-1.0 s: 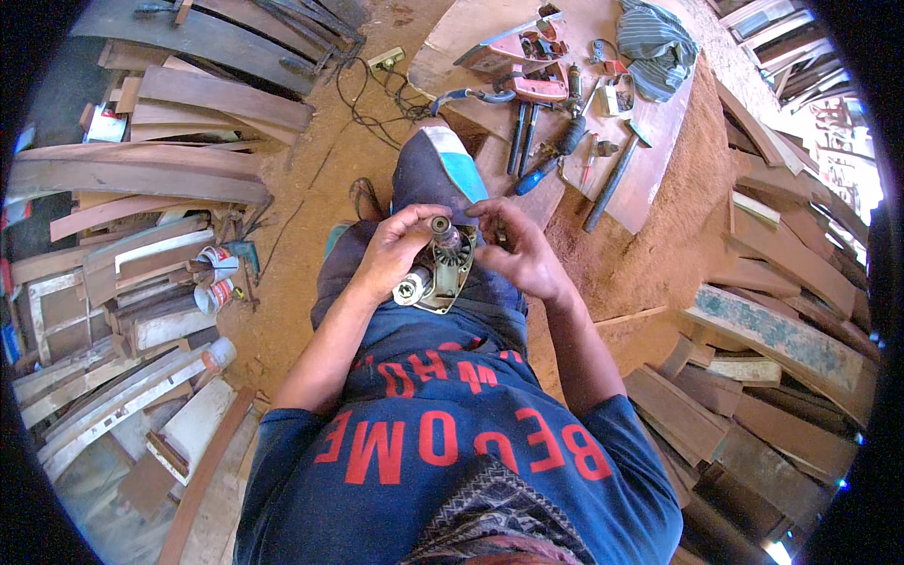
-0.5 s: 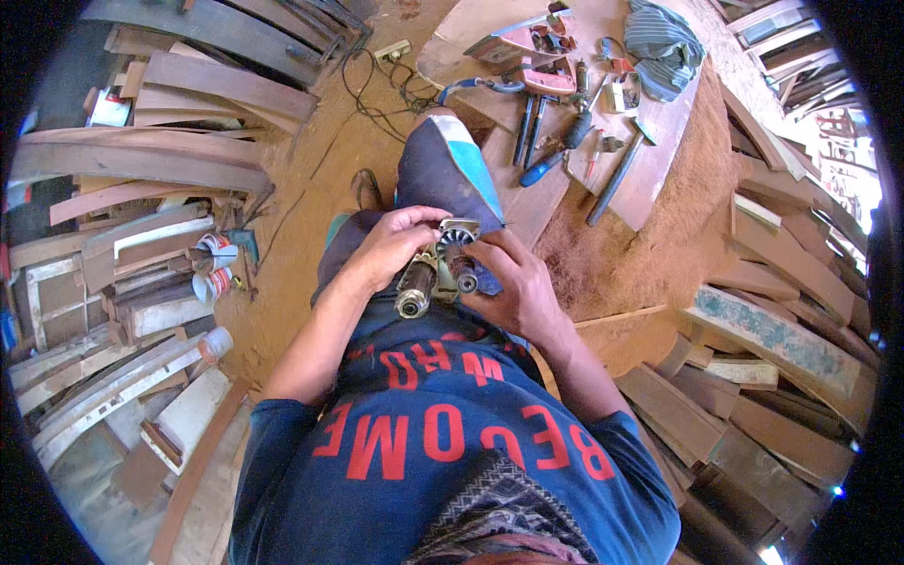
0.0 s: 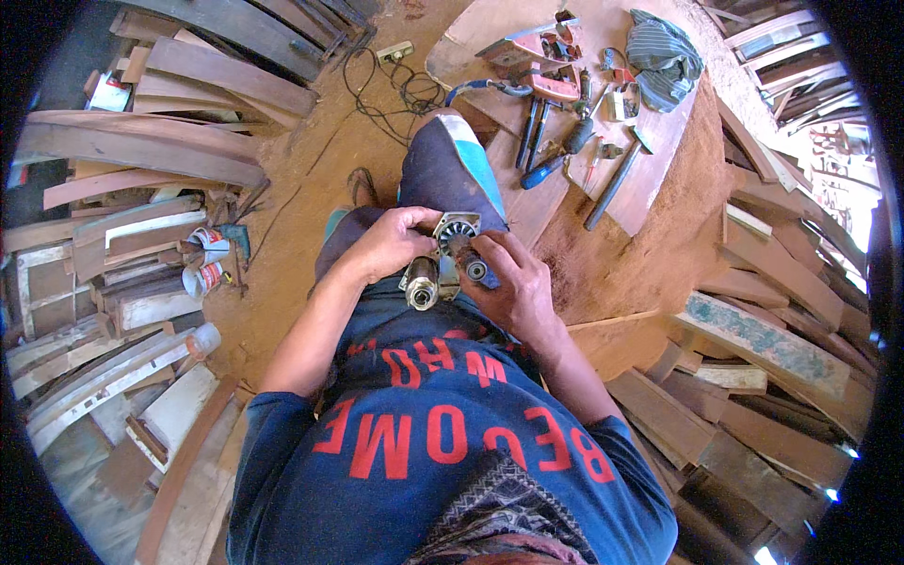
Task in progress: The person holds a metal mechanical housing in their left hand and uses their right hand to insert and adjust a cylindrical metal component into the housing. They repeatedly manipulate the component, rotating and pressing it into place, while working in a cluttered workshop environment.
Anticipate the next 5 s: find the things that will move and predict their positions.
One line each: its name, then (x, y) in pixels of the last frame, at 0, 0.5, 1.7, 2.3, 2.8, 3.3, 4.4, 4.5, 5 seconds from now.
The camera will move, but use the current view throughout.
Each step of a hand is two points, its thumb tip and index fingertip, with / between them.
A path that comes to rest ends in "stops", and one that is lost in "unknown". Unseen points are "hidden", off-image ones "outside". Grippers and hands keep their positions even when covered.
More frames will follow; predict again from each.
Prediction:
metal gear housing with rotor and cylinder: (446, 258) (430, 246) (449, 235) (448, 209) (536, 194) (553, 201) (555, 180) (553, 170) (549, 156)
left hand: (434, 248)/(452, 227) (420, 249)/(437, 218) (439, 219)/(446, 198) (444, 183)/(450, 170) (549, 171)/(549, 168) (532, 152)/(537, 158) (521, 175)/(533, 161) (518, 173)/(529, 157) (516, 181)/(527, 161)
right hand: (470, 279)/(475, 242) (442, 273)/(446, 237) (479, 258)/(490, 221) (480, 242)/(479, 234) (546, 221)/(543, 211) (560, 229)/(556, 225) (558, 206)/(551, 199) (557, 197)/(549, 191) (559, 177)/(552, 180)

